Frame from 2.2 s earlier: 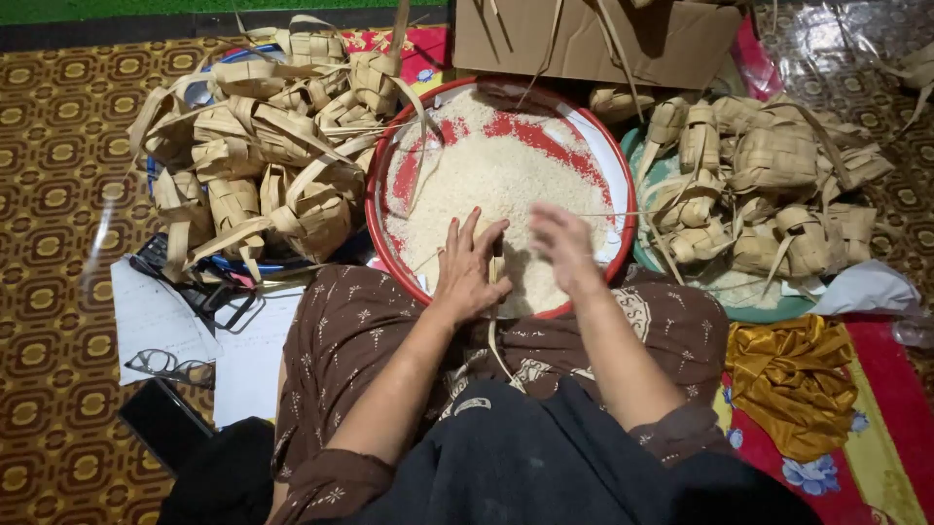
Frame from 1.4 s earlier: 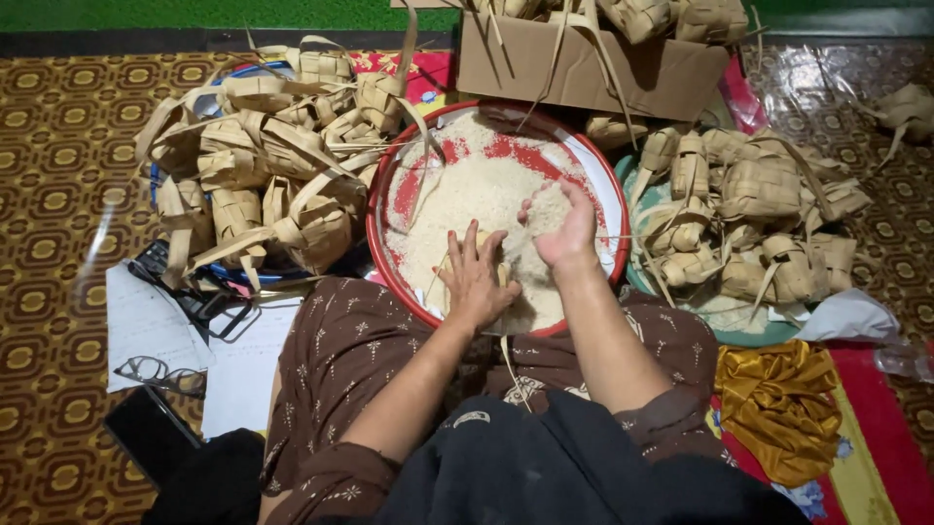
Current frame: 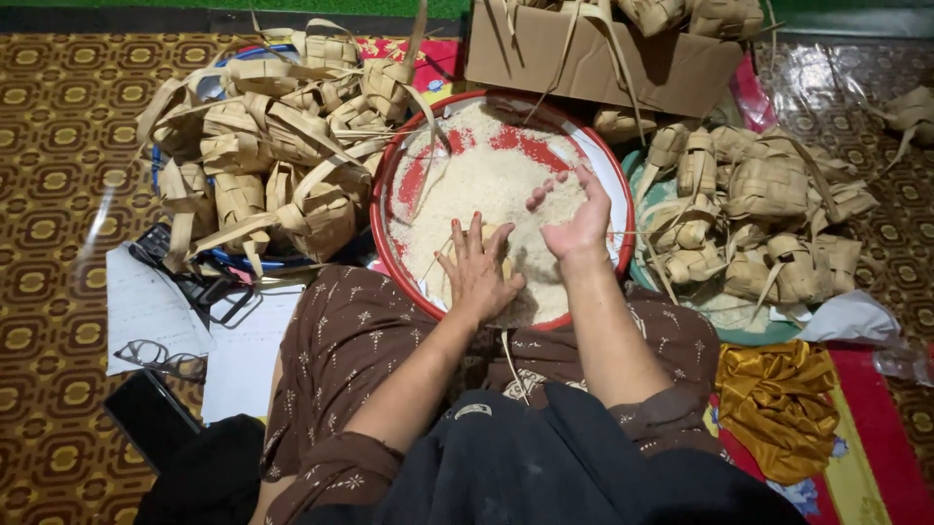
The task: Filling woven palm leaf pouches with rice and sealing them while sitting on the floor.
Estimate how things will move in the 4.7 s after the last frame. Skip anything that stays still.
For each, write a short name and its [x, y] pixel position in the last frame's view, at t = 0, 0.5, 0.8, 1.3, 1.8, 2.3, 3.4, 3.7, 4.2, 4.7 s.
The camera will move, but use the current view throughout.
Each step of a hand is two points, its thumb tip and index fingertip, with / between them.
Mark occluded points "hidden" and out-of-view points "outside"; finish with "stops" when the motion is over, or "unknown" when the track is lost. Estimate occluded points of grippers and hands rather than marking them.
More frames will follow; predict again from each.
right hand: [582, 166]/[563, 178] [593, 169]/[565, 184] [573, 238]/[563, 242] [584, 184]/[564, 187] [580, 157]/[555, 175] [545, 233]/[535, 233] [574, 161]/[553, 175] [559, 244]/[560, 247] [569, 194]/[553, 195] [585, 154]/[563, 170]

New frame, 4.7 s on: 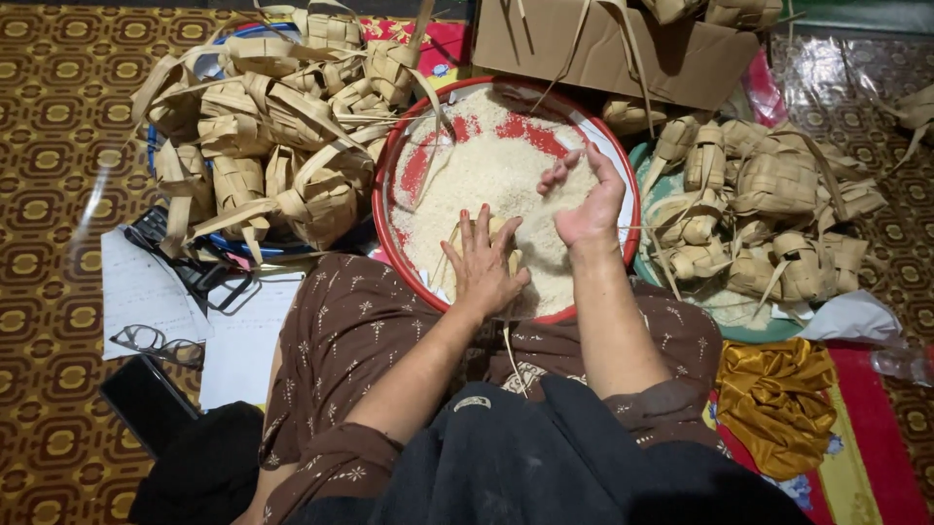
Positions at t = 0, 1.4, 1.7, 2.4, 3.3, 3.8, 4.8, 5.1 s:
right hand: [595, 145]/[571, 161] [585, 153]/[563, 163] [580, 155]/[558, 169] [549, 225]/[539, 222] [569, 167]/[552, 181] [536, 223]/[544, 233] [574, 158]/[556, 172] [554, 228]/[562, 249]

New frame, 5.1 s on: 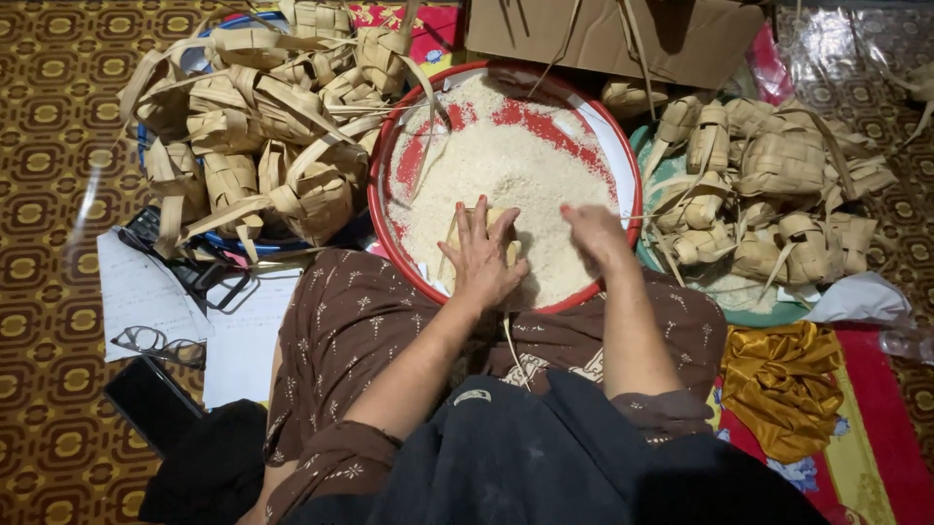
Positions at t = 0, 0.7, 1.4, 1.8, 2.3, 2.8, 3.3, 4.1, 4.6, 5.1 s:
left hand: [522, 266]/[517, 215] [520, 261]/[508, 212] [516, 260]/[506, 210] [512, 256]/[500, 206] [505, 255]/[492, 206] [515, 256]/[501, 207] [518, 260]/[507, 211] stops
right hand: [553, 215]/[563, 237] [575, 153]/[552, 155] [541, 153]/[517, 162] [527, 293]/[511, 301] [511, 311]/[500, 306] [599, 209]/[592, 207] [568, 205]/[551, 200] [578, 126]/[556, 143] [540, 211]/[563, 219] [579, 161]/[555, 164]

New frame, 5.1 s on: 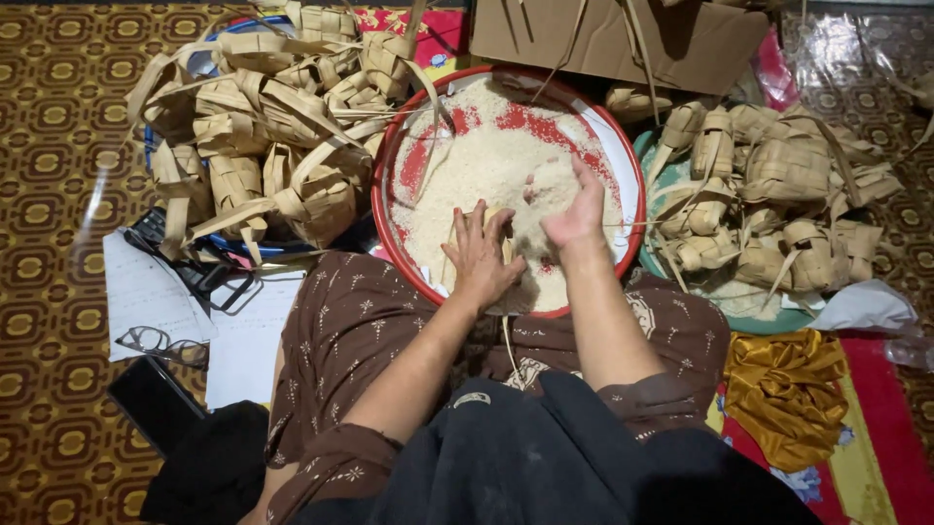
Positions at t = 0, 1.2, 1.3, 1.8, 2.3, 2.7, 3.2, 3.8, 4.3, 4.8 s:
right hand: [583, 164]/[558, 168] [547, 204]/[531, 202] [554, 196]/[535, 193] [581, 134]/[555, 149] [544, 195]/[552, 207] [549, 203]/[532, 202] [586, 134]/[561, 144] [553, 167]/[540, 170] [547, 199]/[528, 199] [581, 131]/[556, 145]

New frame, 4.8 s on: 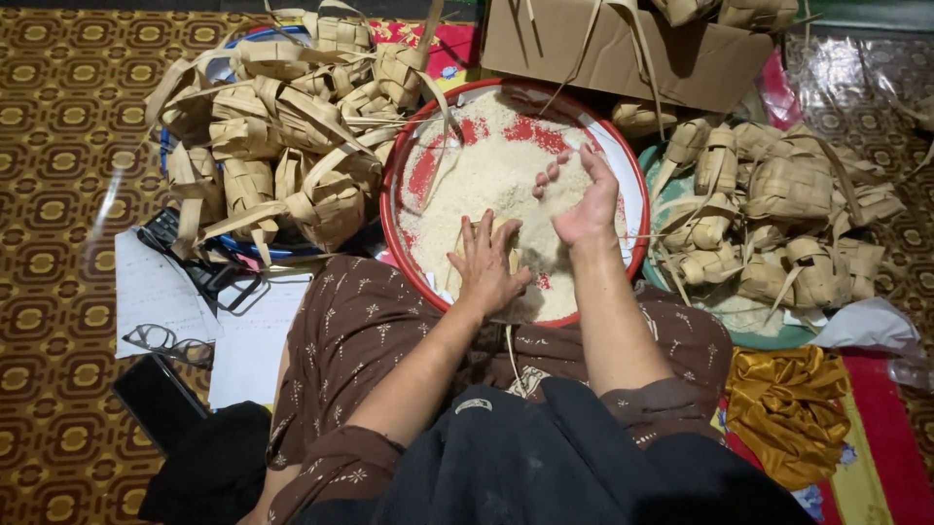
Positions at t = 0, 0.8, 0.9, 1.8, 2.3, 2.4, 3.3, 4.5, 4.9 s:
right hand: [590, 145]/[565, 157] [570, 184]/[573, 176] [554, 198]/[561, 189] [592, 146]/[567, 165] [557, 237]/[563, 245] [553, 264]/[560, 264] [581, 148]/[562, 162] [585, 147]/[563, 160] [568, 159]/[547, 166]

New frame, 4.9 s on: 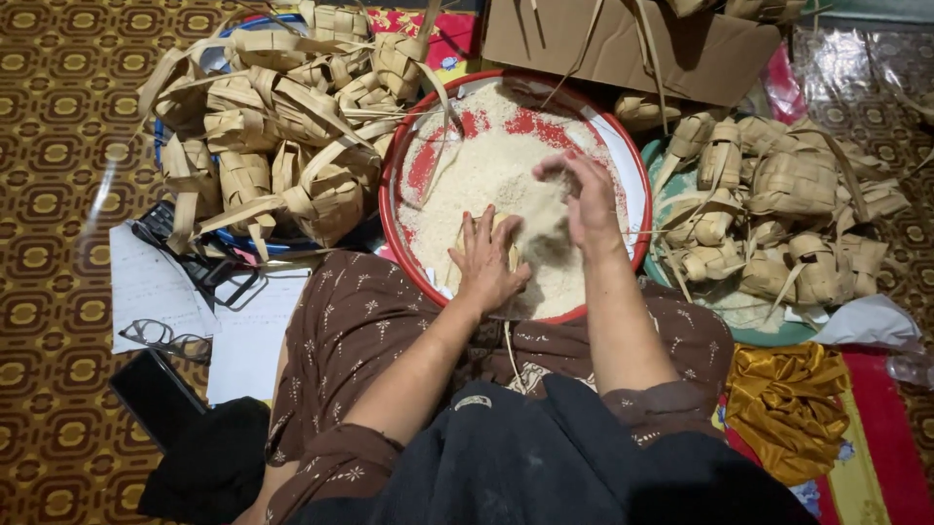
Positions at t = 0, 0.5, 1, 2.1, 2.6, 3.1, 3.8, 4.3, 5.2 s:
right hand: [570, 154]/[549, 161] [556, 212]/[543, 211] [593, 148]/[568, 158] [508, 249]/[508, 236] [511, 247]/[518, 227] [512, 230]/[510, 223] [524, 269]/[517, 245] [591, 244]/[606, 235] [595, 150]/[573, 161]

